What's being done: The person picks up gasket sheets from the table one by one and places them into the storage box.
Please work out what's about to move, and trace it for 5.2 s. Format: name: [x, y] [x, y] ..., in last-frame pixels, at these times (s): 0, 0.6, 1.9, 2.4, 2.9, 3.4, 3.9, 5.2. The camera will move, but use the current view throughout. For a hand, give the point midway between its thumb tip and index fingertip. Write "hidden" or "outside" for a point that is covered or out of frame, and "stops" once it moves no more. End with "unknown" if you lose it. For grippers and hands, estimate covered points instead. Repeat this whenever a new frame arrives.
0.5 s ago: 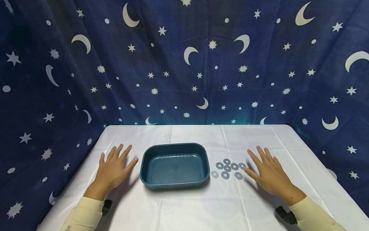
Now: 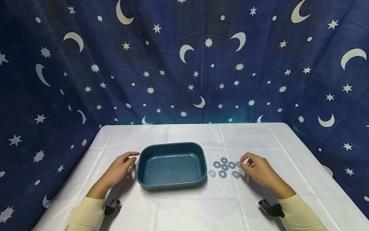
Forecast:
silver metal washer: hidden [246, 169] [246, 170] [217, 164] [186, 163] [173, 170] [174, 174] [176, 175]
left hand: [138, 155] [141, 160] stops
right hand: [242, 165] [245, 172] [248, 170] [221, 164] [187, 164] [173, 169] [175, 171] [217, 166]

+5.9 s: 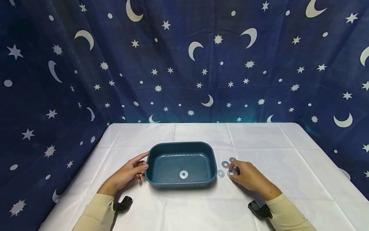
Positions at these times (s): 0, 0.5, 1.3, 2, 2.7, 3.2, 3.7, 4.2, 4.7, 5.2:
silver metal washer: [231, 174] [232, 174] [233, 174] [229, 168] [196, 162] [179, 168] [174, 174] stops
right hand: [232, 175] [232, 176] [233, 176] [231, 167] [196, 164] [179, 168] [174, 172] [175, 171] [190, 166] [216, 163]

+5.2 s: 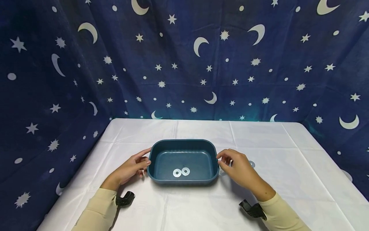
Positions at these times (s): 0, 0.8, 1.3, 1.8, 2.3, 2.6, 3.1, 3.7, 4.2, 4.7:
silver metal washer: [222, 171] [222, 171] [223, 171] [223, 172] [224, 172] [226, 170] [222, 161] [202, 159] [191, 162] [188, 163]
right hand: [219, 162] [223, 168] [223, 173] [225, 174] [225, 173] [227, 170] [223, 162] [203, 159] [193, 161] [190, 161]

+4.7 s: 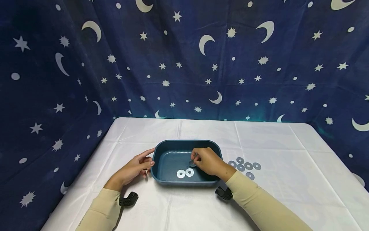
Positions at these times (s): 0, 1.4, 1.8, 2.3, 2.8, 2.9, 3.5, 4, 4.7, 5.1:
silver metal washer: [232, 164] [232, 164] [232, 164] [232, 164] [232, 164] [232, 165] [231, 165] [231, 164] [216, 159] [201, 163]
right hand: [194, 162] [222, 153] [233, 156] [234, 164] [234, 166] [234, 167] [233, 165] [234, 162] [217, 160] [202, 164]

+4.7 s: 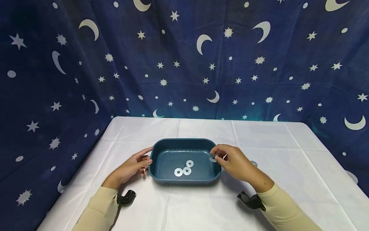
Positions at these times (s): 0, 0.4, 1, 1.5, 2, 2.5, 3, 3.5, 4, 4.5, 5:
silver metal washer: [213, 157] [199, 161] [195, 170] stops
right hand: [214, 158] [199, 162] [196, 168] [195, 168] [203, 161] [227, 150] [238, 154] [238, 161] [239, 160] [239, 159] [236, 156]

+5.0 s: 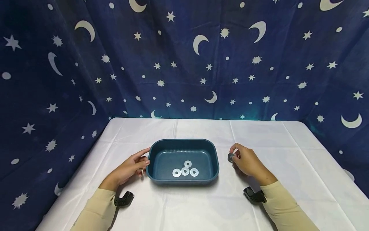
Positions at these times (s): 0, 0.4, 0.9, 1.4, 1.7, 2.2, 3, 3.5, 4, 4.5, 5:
silver metal washer: [231, 157] [215, 151] [192, 154] [179, 163] stops
right hand: [233, 156] [217, 152] [191, 156] [180, 162] [180, 163] [182, 159] [223, 160] [238, 159] [250, 160] [253, 164] [254, 165]

